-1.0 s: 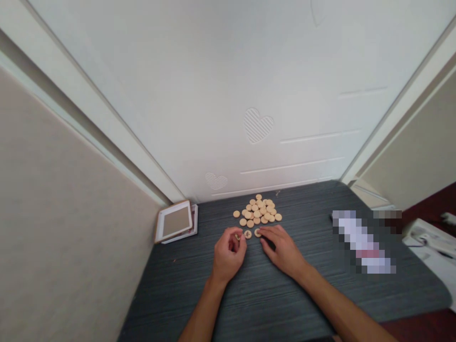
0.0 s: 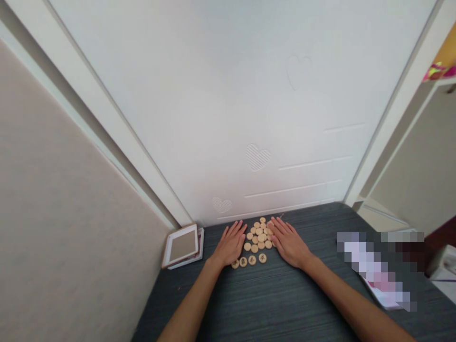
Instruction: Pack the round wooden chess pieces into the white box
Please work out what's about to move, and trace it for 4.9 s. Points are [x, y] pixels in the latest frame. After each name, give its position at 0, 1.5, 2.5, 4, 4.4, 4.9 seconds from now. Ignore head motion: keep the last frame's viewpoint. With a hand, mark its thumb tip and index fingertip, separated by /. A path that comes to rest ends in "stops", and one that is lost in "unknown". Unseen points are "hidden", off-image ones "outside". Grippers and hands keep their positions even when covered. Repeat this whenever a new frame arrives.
left hand: [245, 236]/[247, 227] [251, 235]/[251, 223] [250, 250]/[247, 228] [241, 254]/[239, 247] [239, 245]/[237, 241] [263, 289]/[268, 268]
right hand: [273, 239]/[267, 224] [273, 245]/[266, 231] [265, 248]/[260, 229] [274, 259]/[260, 256] [276, 252]/[263, 244] [274, 242]/[266, 239]

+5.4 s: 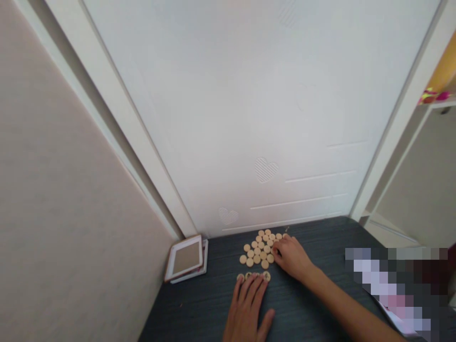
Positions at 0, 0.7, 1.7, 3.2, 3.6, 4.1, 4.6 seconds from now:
round wooden chess piece with red character: [274, 250] [278, 256] [281, 276] [284, 264] [276, 272] [276, 274] [277, 275]
left hand: [270, 315]/[271, 283] [264, 304]/[267, 291] [238, 286]/[248, 294] [263, 297]/[267, 272] [252, 291]/[248, 269] [252, 289]/[247, 269] [252, 288]/[250, 268]
right hand: [276, 250]/[276, 254] [279, 261]/[273, 254] [279, 275]/[279, 274] [287, 267]/[282, 265] [279, 272]/[275, 270] [279, 272]/[275, 271] [280, 282]/[271, 275]

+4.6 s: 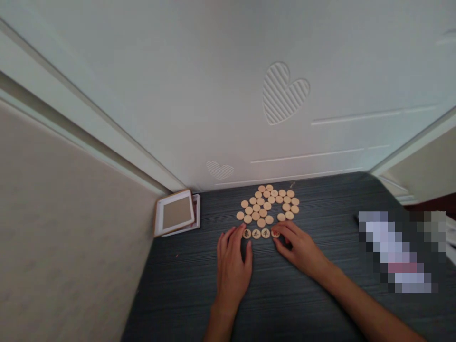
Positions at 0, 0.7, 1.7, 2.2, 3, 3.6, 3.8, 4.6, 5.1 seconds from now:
round wooden chess piece with red character: hidden [269, 204] [272, 203] [274, 202] [269, 232] [243, 219] [246, 219] [281, 233] [285, 232]
left hand: [248, 244]/[247, 226] [247, 228]/[250, 215] [273, 209]/[272, 203] [279, 206]/[276, 199] [269, 236]/[268, 228] [246, 219]/[241, 216] [246, 219]/[244, 216] [282, 239]/[278, 232] [244, 218]/[242, 216]
right hand: [279, 240]/[270, 233] [285, 230]/[279, 228] [322, 202]/[315, 202] [320, 201]/[313, 202] [296, 221]/[293, 222] [299, 219]/[296, 220] [299, 219]/[295, 220] [285, 235]/[280, 228] [287, 232]/[283, 231]

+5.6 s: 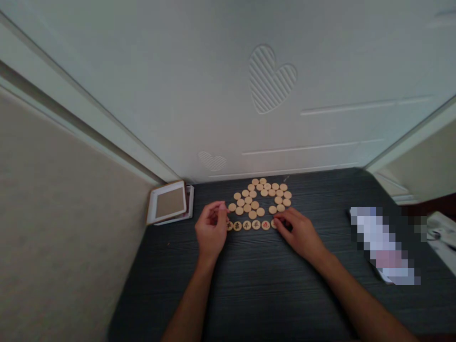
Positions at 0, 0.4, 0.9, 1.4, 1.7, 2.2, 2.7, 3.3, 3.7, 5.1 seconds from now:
round wooden chess piece with black character: [232, 207] [232, 207] [232, 207] [228, 208] [256, 221] [265, 223] [272, 227] [284, 222] stops
left hand: [224, 206]/[223, 203] [228, 207]/[227, 202] [233, 213]/[234, 207] [231, 211]/[230, 204] [259, 228]/[261, 221] [265, 225]/[266, 216] [272, 234]/[274, 224] [241, 213]/[242, 208] [244, 216]/[245, 211] [263, 202]/[266, 204]
right hand: [277, 221]/[273, 221] [281, 219]/[274, 218] [283, 217]/[276, 214] [284, 217]/[277, 213] [280, 221]/[273, 219] [275, 229]/[271, 227] [274, 228]/[275, 226] [284, 222]/[280, 222] [284, 221]/[283, 223] [295, 209]/[293, 209]

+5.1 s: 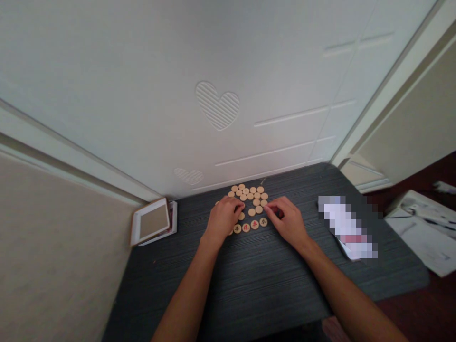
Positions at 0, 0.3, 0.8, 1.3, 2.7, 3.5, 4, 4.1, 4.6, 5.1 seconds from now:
round wooden chess piece with red character: hidden [242, 205] [248, 211] [248, 220] [251, 221] [267, 208] stops
left hand: [242, 207]/[245, 209] [245, 208]/[244, 209] [249, 216]/[245, 210] [246, 222]/[246, 215] [248, 221]/[249, 217] [247, 234]/[251, 222] [215, 237]/[214, 222] [217, 240]/[214, 224] [219, 240]/[218, 228] [216, 239]/[216, 228]
right hand: [268, 209]/[266, 209] [269, 209]/[267, 209] [268, 212]/[263, 207] [255, 231]/[248, 223] [254, 228]/[248, 217] [267, 209]/[268, 204] [263, 211]/[263, 207] [263, 211]/[263, 207] [264, 210]/[263, 206] [266, 208]/[267, 209]

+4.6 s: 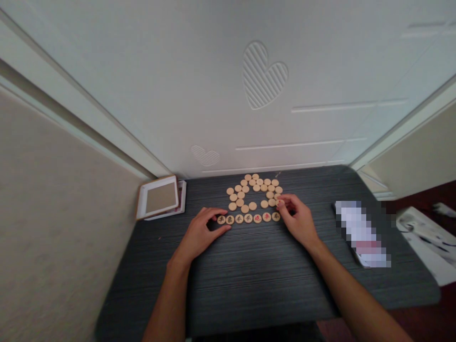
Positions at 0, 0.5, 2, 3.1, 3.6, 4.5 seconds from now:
round wooden chess piece with red character: [279, 203] [281, 205] [286, 219] stops
left hand: [228, 226]/[228, 214] [226, 225]/[226, 214] [220, 225]/[218, 201] [221, 224]/[219, 203] [214, 210]/[214, 202] [258, 195]/[262, 191]
right hand: [279, 203]/[278, 199] [282, 202]/[281, 202] [286, 220]/[286, 214] [289, 219]/[286, 217] [294, 214]/[291, 212] [296, 214]/[291, 212]

